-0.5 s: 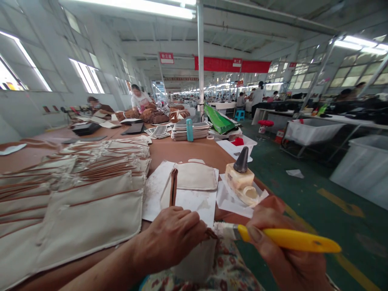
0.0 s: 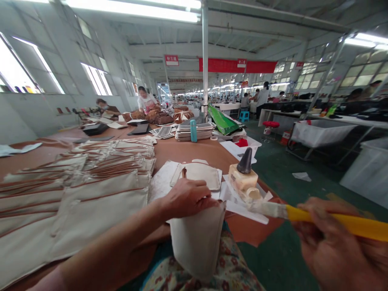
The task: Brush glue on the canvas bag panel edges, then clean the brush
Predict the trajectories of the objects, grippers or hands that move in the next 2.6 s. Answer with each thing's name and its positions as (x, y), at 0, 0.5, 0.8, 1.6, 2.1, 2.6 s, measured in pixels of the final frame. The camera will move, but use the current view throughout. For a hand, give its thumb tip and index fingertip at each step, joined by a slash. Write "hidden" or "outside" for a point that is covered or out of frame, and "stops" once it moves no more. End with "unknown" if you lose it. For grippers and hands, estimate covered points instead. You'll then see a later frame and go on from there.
yellow-handled glue brush: (315, 218) (304, 196) (261, 199) (279, 206) (272, 207) (259, 200)
cream canvas bag panel: (197, 234) (184, 225) (187, 225) (187, 231) (190, 232) (194, 231)
left hand: (217, 203)/(206, 203) (173, 157)/(176, 174) (197, 193)/(192, 197) (196, 209)/(192, 211) (209, 196)/(203, 195) (209, 203)/(210, 205)
right hand: (315, 214)/(317, 215) (318, 196)/(313, 201) (257, 191)/(259, 199) (275, 198)/(273, 202) (270, 201)/(270, 208) (256, 194)/(258, 198)

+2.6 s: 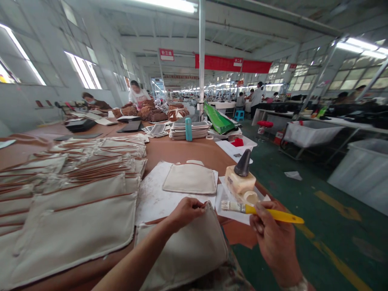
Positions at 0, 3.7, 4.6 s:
yellow-handled glue brush: (262, 212) (278, 210) (263, 228)
cream canvas bag panel: (187, 247) (83, 243) (83, 243)
cream canvas bag panel: (190, 179) (191, 214) (188, 258)
left hand: (205, 211)/(205, 213) (198, 188)/(200, 190) (196, 225)/(198, 230)
right hand: (259, 205)/(260, 210) (271, 201)/(274, 206) (244, 217)/(244, 224)

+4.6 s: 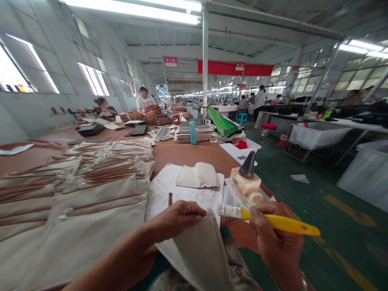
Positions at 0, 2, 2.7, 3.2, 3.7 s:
yellow-handled glue brush: (269, 220) hidden (260, 207) (253, 199) (269, 205)
cream canvas bag panel: (199, 251) (185, 238) (195, 237) (215, 251) (215, 257)
left hand: (206, 219)/(208, 224) (170, 166)/(171, 183) (207, 207)/(207, 207) (226, 222)/(223, 228) (226, 229)/(222, 235)

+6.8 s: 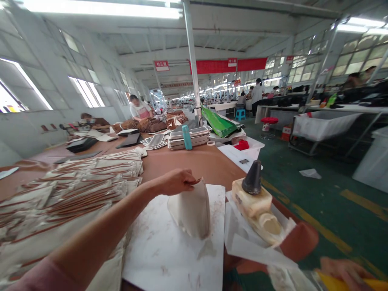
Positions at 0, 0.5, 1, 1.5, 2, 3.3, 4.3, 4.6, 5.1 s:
yellow-handled glue brush: hidden outside outside outside outside hidden outside outside (294, 271)
cream canvas bag panel: (191, 209) outside outside outside outside hidden outside (175, 289) outside
left hand: (192, 189)/(188, 192) (189, 262)/(190, 269) outside outside outside outside (180, 219)/(176, 220) (190, 218)/(188, 220) (212, 288)/(211, 287)

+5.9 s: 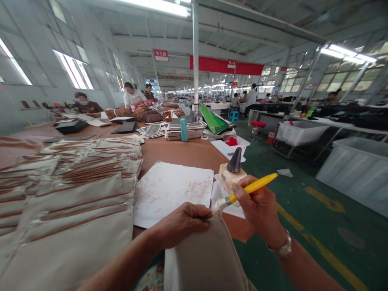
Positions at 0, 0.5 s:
yellow-handled glue brush: (244, 192) (276, 198)
cream canvas bag panel: (205, 259) (190, 240)
left hand: (214, 228)/(215, 231) (223, 249)/(212, 246)
right hand: (237, 186)/(240, 193) (268, 190)/(268, 196)

